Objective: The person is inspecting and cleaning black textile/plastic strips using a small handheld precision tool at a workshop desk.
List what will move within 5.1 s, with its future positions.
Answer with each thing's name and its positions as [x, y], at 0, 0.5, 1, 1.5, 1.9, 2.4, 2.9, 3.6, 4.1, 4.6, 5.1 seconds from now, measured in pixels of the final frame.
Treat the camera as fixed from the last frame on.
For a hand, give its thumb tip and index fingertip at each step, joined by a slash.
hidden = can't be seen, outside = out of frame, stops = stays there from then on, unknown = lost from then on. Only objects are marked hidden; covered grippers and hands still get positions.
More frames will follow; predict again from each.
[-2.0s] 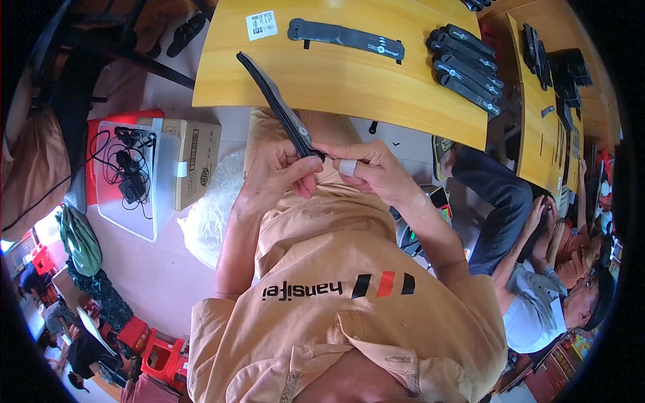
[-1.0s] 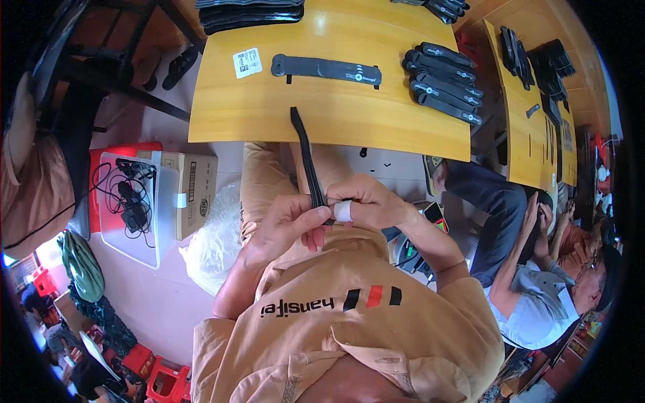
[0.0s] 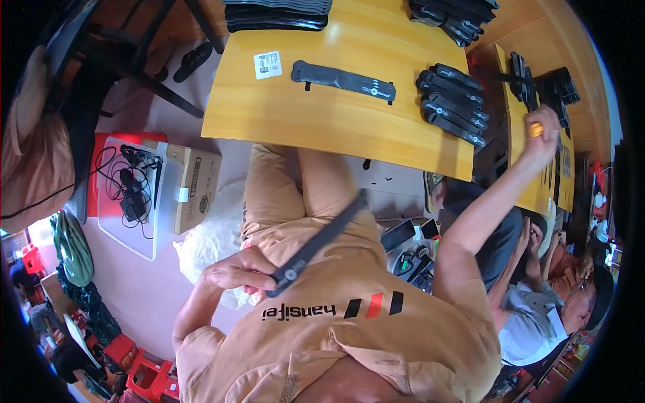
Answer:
bundle of black straps: [317, 242] [242, 101] [234, 95] stops
black strap with white logo: [502, 78] [512, 73] [366, 86] [310, 147] [337, 131] [342, 97] stops
small yellow-handled screwdriver: [536, 129] [486, 149] [398, 180] [384, 171] [411, 153] [414, 117] [412, 109] stops
left hand: [273, 282]/[270, 292] [239, 133]/[249, 155] [313, 168]/[328, 180] [334, 142]/[342, 147] [286, 111]/[296, 111] [289, 83]/[288, 79] stops
right hand: [555, 113]/[555, 127] [511, 117]/[513, 118] [401, 166]/[396, 155] [363, 173]/[362, 166] [392, 146]/[390, 144] [395, 112]/[395, 111] [395, 105]/[396, 103] stops

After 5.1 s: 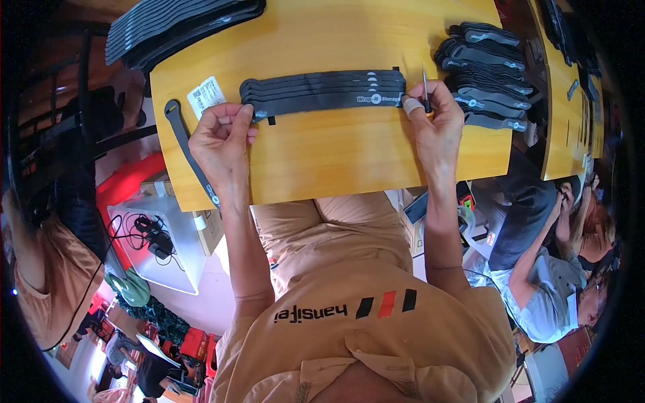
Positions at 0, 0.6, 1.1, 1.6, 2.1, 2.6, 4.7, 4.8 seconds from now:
bundle of black straps: [187, 153] [187, 153] [187, 153] [187, 153] [187, 153] hidden [222, 253] [222, 254]
black strap with white logo: [324, 102] [326, 102] [327, 99] [328, 97] [323, 89] stops
small yellow-handled screwdriver: [426, 101] [423, 98] [423, 94] [421, 87] [410, 68] [378, 27] hidden hidden
left hand: [248, 106]/[243, 108] [246, 105]/[242, 109] [249, 100]/[242, 104] [222, 98]/[220, 88] [318, 88]/[292, 47] [233, 124]/[180, 107] [300, 243]/[283, 225] [300, 243]/[283, 226]
right hand: [409, 98]/[412, 94] [407, 97]/[411, 95] [409, 94]/[410, 90] [416, 91]/[412, 77] [363, 38]/[365, 29] [384, 35]/[386, 30] [344, 239]/[317, 215] [344, 240]/[316, 214]

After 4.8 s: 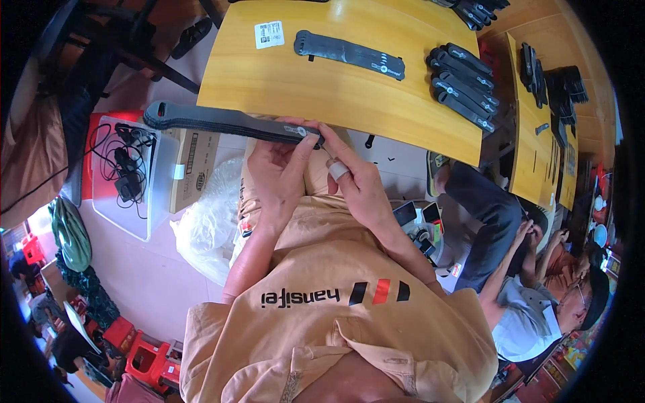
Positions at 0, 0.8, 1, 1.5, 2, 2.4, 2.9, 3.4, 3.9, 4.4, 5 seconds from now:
bundle of black straps: [237, 123] [285, 200] [291, 197] [276, 184] [257, 156] [279, 178] [260, 155] [248, 133] [254, 129] [250, 134] [246, 131]
small yellow-handled screwdriver: hidden [333, 191] [335, 177] hidden hidden hidden hidden hidden [342, 145] hidden hidden
left hand: [312, 137]/[302, 118] [323, 148]/[311, 130] [324, 145]/[314, 127] [313, 129]/[308, 115] [299, 121]/[302, 111] [305, 126]/[309, 116] [306, 123]/[308, 110] [300, 122]/[311, 114] [300, 121]/[316, 115] [317, 130]/[317, 120] [324, 139]/[322, 127]
right hand: [340, 170]/[327, 127] [327, 156]/[326, 121] [332, 148]/[332, 115] [326, 147]/[327, 116] [334, 147]/[328, 116] [333, 145]/[329, 114] [341, 150]/[332, 113] [356, 149]/[339, 112] [352, 160]/[335, 119] [355, 163]/[336, 123] [351, 161]/[335, 129]

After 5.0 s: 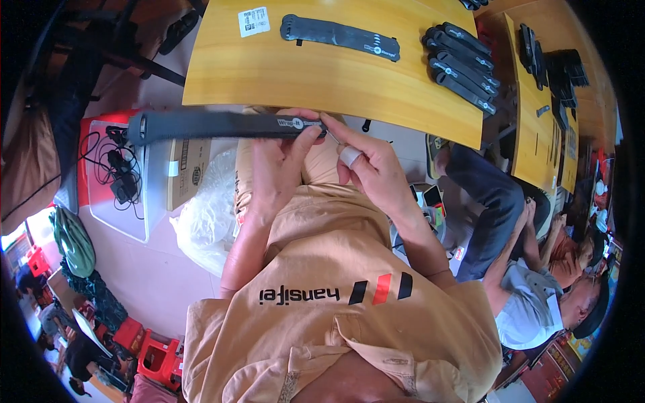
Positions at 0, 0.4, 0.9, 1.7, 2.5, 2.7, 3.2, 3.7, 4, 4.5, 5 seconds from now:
bundle of black straps: [232, 125] [230, 122] [258, 175] [268, 107] [293, 99] [295, 96] [318, 109] [355, 151] [349, 151] [354, 153] [248, 172]
black strap with white logo: hidden hidden hidden hidden hidden hidden hidden [360, 211] [358, 200] [353, 183] [566, 99]
small yellow-handled screwdriver: hidden hidden hidden hidden [345, 152] [358, 161] hidden hidden hidden [372, 224] [548, 154]
left hand: [316, 128]/[313, 115] [314, 128]/[314, 119] [322, 135]/[318, 119] [303, 120]/[320, 128] [322, 141]/[320, 159] [324, 143]/[321, 160] [335, 171]/[329, 187] [340, 211]/[328, 228] [346, 190]/[331, 212] [327, 190]/[310, 219] [224, 226]/[224, 244]
right hand: [345, 150]/[327, 116] [354, 156]/[328, 114] [331, 151]/[328, 117] [355, 156]/[331, 129] [351, 162]/[333, 145] [343, 161]/[344, 155] [341, 182]/[351, 173] [367, 213]/[388, 216] [343, 203]/[350, 215] [383, 159]/[372, 183] [589, 137]/[579, 159]

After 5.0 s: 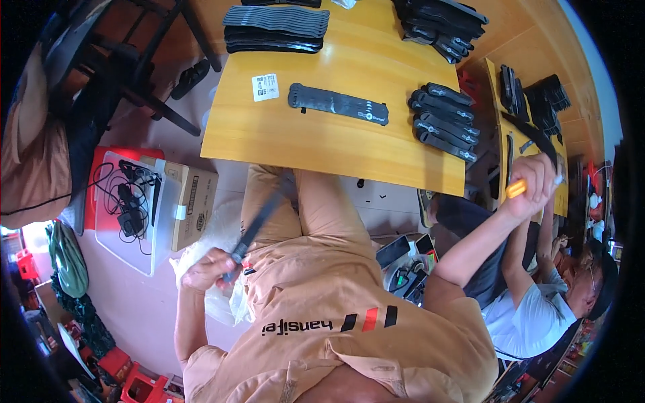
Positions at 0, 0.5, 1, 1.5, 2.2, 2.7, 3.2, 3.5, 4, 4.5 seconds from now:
bundle of black straps: [258, 222] [234, 120] stops
black strap with white logo: [532, 134] [419, 132] [382, 139] [312, 179] [333, 129] [336, 116] stops
small yellow-handled screwdriver: [518, 187] [481, 190] [441, 193] [400, 196] [408, 144] [401, 132] stops
left hand: [234, 267]/[232, 283] [235, 140]/[248, 160] [233, 157]/[242, 185] [319, 167]/[340, 171] [284, 116]/[281, 113] [290, 104]/[286, 103] stops
right hand: [556, 160]/[548, 184] [454, 178]/[452, 170] [436, 173]/[435, 152] [373, 200]/[369, 184] [389, 142]/[387, 139] [384, 130]/[384, 126] stops

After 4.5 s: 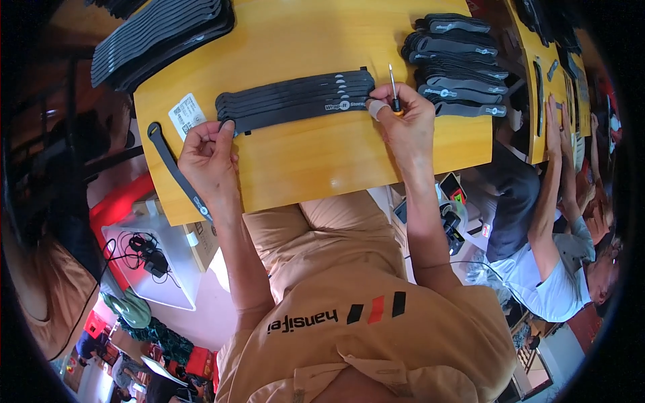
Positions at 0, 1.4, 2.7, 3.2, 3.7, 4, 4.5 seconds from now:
small yellow-handled screwdriver: [396, 100] [389, 98] [384, 106] [379, 112] [384, 113] [372, 114] [366, 72]
right hand: [372, 102]/[374, 99] [370, 100]/[372, 99] [387, 114]/[387, 105] [384, 119]/[385, 110] [386, 121]/[387, 112] [382, 121]/[385, 112] [323, 42]/[322, 34]

